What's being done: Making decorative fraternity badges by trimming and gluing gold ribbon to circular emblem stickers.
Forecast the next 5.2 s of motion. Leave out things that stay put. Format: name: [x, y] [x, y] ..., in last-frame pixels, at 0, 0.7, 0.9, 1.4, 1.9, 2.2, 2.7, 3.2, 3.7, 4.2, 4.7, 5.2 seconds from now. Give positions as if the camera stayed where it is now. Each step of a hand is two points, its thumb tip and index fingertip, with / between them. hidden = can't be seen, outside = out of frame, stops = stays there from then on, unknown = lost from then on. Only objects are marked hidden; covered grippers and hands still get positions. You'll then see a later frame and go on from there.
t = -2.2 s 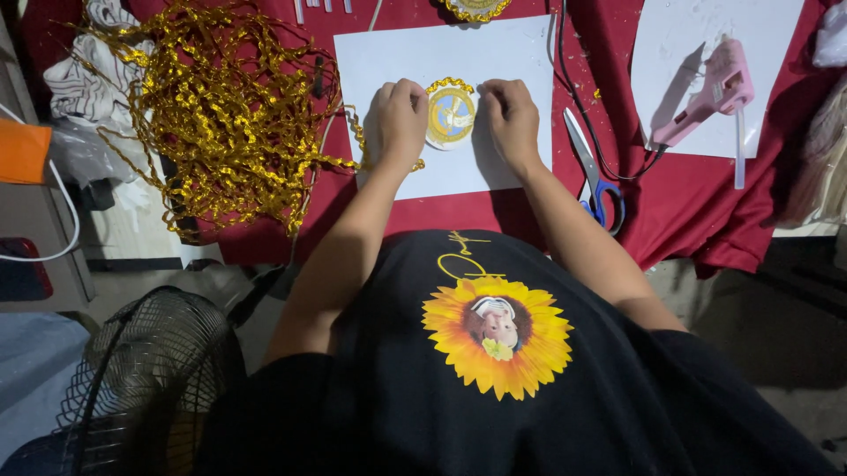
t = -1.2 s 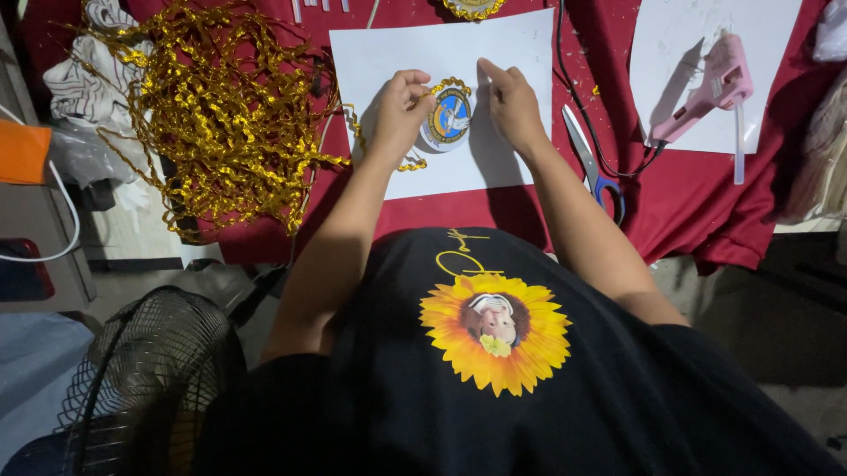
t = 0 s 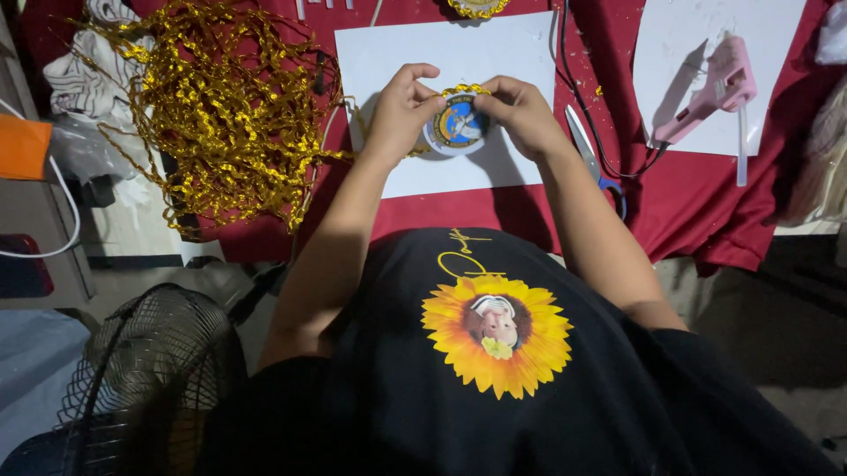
round blue and gold emblem badge: [458, 122] [464, 126] [464, 126] [470, 127] [469, 117] [475, 114] [475, 91] [474, 92] [483, 99] [483, 91] [478, 79] [482, 68]
gold wavy ribbon strand: [459, 89] [464, 88] [466, 89] [466, 89] [472, 84] [477, 84] [514, 109] [513, 115] [521, 128] [537, 93] [521, 83] [518, 81]
left hand: [443, 101]/[437, 75] [450, 100]/[450, 96] [452, 100]/[451, 96] [454, 101]/[454, 98] [450, 96]/[450, 93] [455, 98]/[454, 95] [473, 123]/[471, 113] [475, 132]/[478, 124] [478, 147]/[484, 132] [485, 151]/[492, 138] [508, 105]/[516, 83] [510, 101]/[515, 85]
right hand: [479, 99]/[476, 96] [487, 90]/[479, 95] [485, 93]/[481, 95] [486, 90]/[481, 94] [512, 74]/[506, 77] [542, 66]/[535, 85] [546, 74]/[543, 73] [580, 71]/[580, 78] [567, 81]/[558, 80] [533, 108]/[547, 79] [527, 110]/[530, 93] [520, 113]/[520, 95]

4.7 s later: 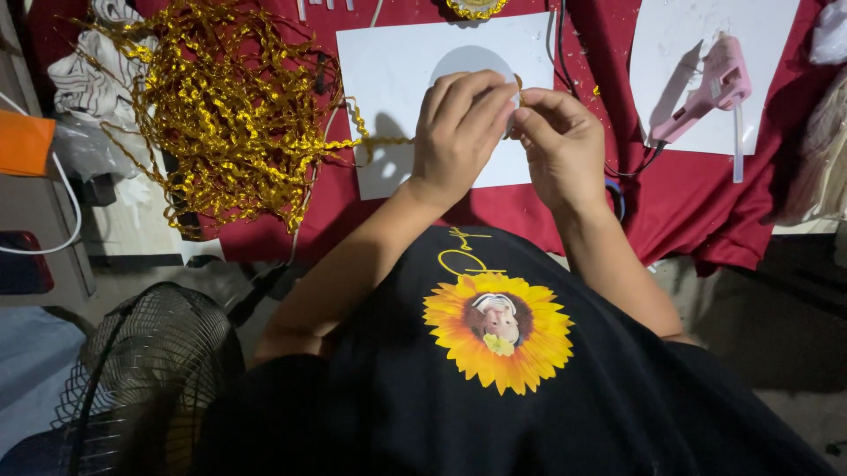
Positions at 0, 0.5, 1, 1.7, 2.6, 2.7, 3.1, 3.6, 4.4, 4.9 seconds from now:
round blue and gold emblem badge: [474, 82] [478, 71] [485, 68] [479, 89] [471, 96] [474, 102] [474, 119] [468, 130] [422, 140] [409, 166]
gold wavy ribbon strand: [516, 86] [514, 83] [510, 97] [484, 142] [458, 61] [456, 63] [461, 78] [463, 92] [440, 142] [429, 166]
left hand: [504, 108]/[511, 86] [505, 103]/[510, 88] [502, 108]/[502, 92] [437, 62]/[419, 63] [438, 100]/[434, 67] [430, 96]/[428, 65] [432, 105]/[442, 85] [440, 110]/[448, 99] [425, 118]/[435, 116] [422, 141]/[422, 143]
right hand: [522, 112]/[525, 96] [516, 115]/[516, 97] [511, 115]/[512, 101] [532, 101]/[535, 86] [552, 86]/[543, 90] [559, 84]/[550, 87] [554, 78]/[556, 84] [490, 101]/[488, 104] [450, 120]/[432, 94] [459, 97]/[455, 67]

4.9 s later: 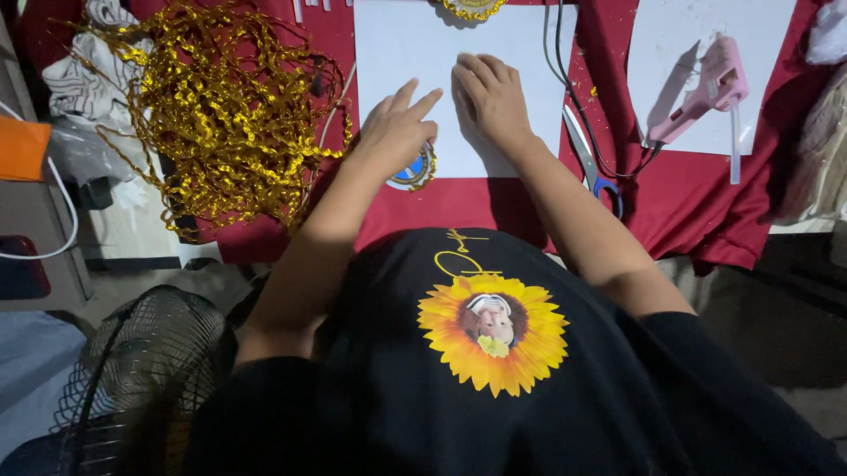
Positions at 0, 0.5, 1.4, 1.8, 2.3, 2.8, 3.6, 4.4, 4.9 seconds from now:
round blue and gold emblem badge: [412, 165] [415, 171] [444, 141] [446, 148] [457, 139] [457, 125] [457, 121] [433, 129] [433, 129]
gold wavy ribbon strand: [431, 165] [434, 171] [462, 139] [462, 146] [473, 135] [476, 113] [411, 104] [446, 64] hidden
pink hot glue gun: [711, 89] [711, 89] [711, 89] [763, 77] [770, 83] [612, 90] [639, 80] [621, 85] [621, 88]
left hand: [425, 140]/[425, 142] [425, 146]/[426, 149] [440, 121]/[452, 107] [440, 129]/[454, 110] [443, 134]/[456, 116] [450, 116]/[454, 90] [436, 149]/[443, 141] [351, 18]/[363, 10] unknown
right hand: [462, 96]/[457, 66] [501, 74]/[514, 36] [682, 135]/[704, 131] [720, 93]/[719, 88] [723, 86]/[726, 80] [596, 111]/[581, 91] [630, 96]/[615, 76] [616, 102]/[594, 89] [615, 108]/[598, 88]

